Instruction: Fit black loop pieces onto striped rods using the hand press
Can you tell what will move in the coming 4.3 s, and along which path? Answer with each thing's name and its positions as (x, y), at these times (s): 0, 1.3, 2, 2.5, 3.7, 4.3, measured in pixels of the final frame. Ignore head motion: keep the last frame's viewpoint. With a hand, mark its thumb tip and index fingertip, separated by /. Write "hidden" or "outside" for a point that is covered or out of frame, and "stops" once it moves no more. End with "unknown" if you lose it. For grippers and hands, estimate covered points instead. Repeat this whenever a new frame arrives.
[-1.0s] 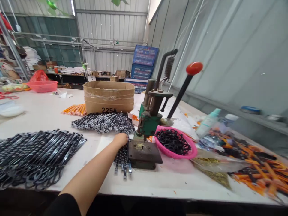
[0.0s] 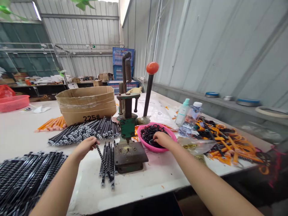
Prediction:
black striped rod: (100, 153) (130, 179) (133, 185) (140, 184) (98, 162) (100, 157)
black plastic loop: (153, 140) (139, 189) (137, 199) (143, 194) (131, 150) (133, 150)
left hand: (98, 138)/(98, 143) (134, 179)/(130, 175) (134, 183)/(134, 177) (140, 184)/(141, 176) (125, 152)/(129, 151) (121, 153)/(127, 148)
right hand: (153, 140)/(153, 140) (148, 196)/(146, 189) (178, 143)/(180, 144) (145, 183)/(145, 186) (132, 150)/(130, 149) (140, 132)/(134, 130)

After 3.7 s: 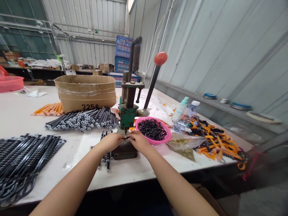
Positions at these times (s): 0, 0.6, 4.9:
right hand: (129, 139)/(126, 138) (138, 123)/(133, 120) (141, 180)/(139, 179)

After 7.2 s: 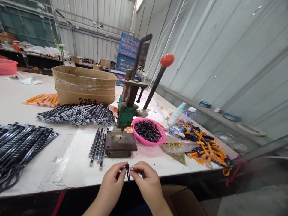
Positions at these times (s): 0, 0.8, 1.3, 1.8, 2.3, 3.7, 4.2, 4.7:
press lever with red knob: (156, 82) (156, 82) (156, 82) (156, 82) (168, 94) (155, 83) stops
black striped rod: (126, 168) (125, 171) (88, 150) (91, 141) (92, 138) (21, 136) hidden hidden
black plastic loop: (129, 174) (131, 166) (124, 144) (121, 135) (126, 138) hidden hidden hidden
left hand: (125, 168)/(128, 163) (127, 171)/(132, 166) (119, 144)/(122, 147) (114, 138)/(120, 135) (113, 138)/(119, 136) outside/(14, 156) (94, 132)/(93, 132) (99, 129)/(97, 127)
right hand: (131, 171)/(132, 171) (130, 167)/(131, 163) (124, 145)/(122, 144) (124, 138)/(119, 137) (208, 44)/(182, 50) unknown

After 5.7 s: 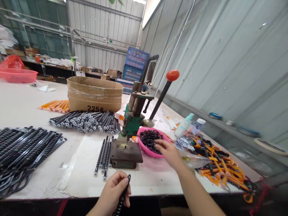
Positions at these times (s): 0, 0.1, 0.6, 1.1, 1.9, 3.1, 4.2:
press lever with red knob: (162, 95) (162, 95) (162, 95) (162, 95) (162, 95) (162, 95) (178, 128)
black striped rod: (122, 197) (125, 196) (129, 193) (126, 188) (131, 182) (95, 156) (99, 146)
black plastic loop: hidden hidden (136, 192) (129, 200) (133, 188) (129, 149) (131, 147)
left hand: (130, 176)/(127, 183) (133, 177)/(129, 182) (133, 184)/(131, 179) (126, 183)/(130, 179) (130, 179)/(132, 177) (125, 150)/(128, 152) (120, 147)/(125, 145)
right hand: (155, 147)/(152, 144) (149, 163)/(145, 160) (145, 208)/(140, 203) (177, 159)/(174, 159) (137, 182)/(137, 185) (130, 150)/(128, 150) (209, 99)/(173, 107)

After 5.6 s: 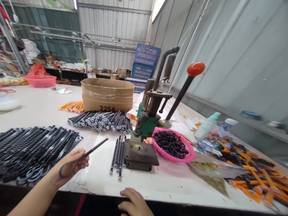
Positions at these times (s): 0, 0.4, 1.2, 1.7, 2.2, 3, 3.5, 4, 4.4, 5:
black striped rod: (94, 149) (11, 124) hidden hidden hidden hidden hidden hidden hidden hidden
black striped rod: hidden hidden (122, 158) (116, 174) (127, 180) (144, 162) hidden hidden hidden hidden
black plastic loop: hidden hidden hidden hidden (165, 144) (151, 162) (145, 170) (143, 171) (146, 174) (151, 179)
small brass rivet: hidden hidden hidden hidden hidden hidden hidden hidden (197, 158) (153, 172)
left hand: (87, 154)/(85, 154) (15, 141)/(15, 135) (112, 142)/(112, 139) (122, 145)/(122, 152) (135, 157)/(132, 162) (151, 166)/(149, 159) (144, 161)/(145, 153) (146, 164)/(144, 156) (146, 165)/(147, 158) (148, 174)/(151, 163)
right hand: (120, 211)/(117, 203) (119, 180)/(112, 173) (120, 182)/(112, 177) (166, 146)/(160, 142) (165, 140)/(165, 143) (149, 163)/(146, 153) (212, 167)/(210, 172) (197, 157)/(200, 159) (201, 161)/(195, 160) (154, 172)/(154, 176)

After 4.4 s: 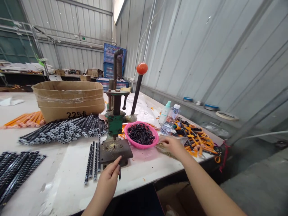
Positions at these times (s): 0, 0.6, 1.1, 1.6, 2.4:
press lever with red knob: (137, 90) (137, 90) (137, 90) (137, 90) (152, 111)
black striped rod: hidden hidden (81, 194) (82, 157) (84, 152)
black plastic loop: (120, 172) (123, 175) (122, 164) (115, 144) (119, 147)
small brass rivet: (159, 142) (124, 168) hidden hidden hidden
left hand: (119, 164)/(121, 156) (121, 172)/(123, 160) (117, 168)/(121, 163) (109, 146)/(113, 146) (107, 149)/(113, 146)
right hand: (162, 144)/(159, 144) (125, 168)/(125, 172) (119, 166)/(118, 165) (116, 144)/(114, 144) (162, 71)/(149, 80)

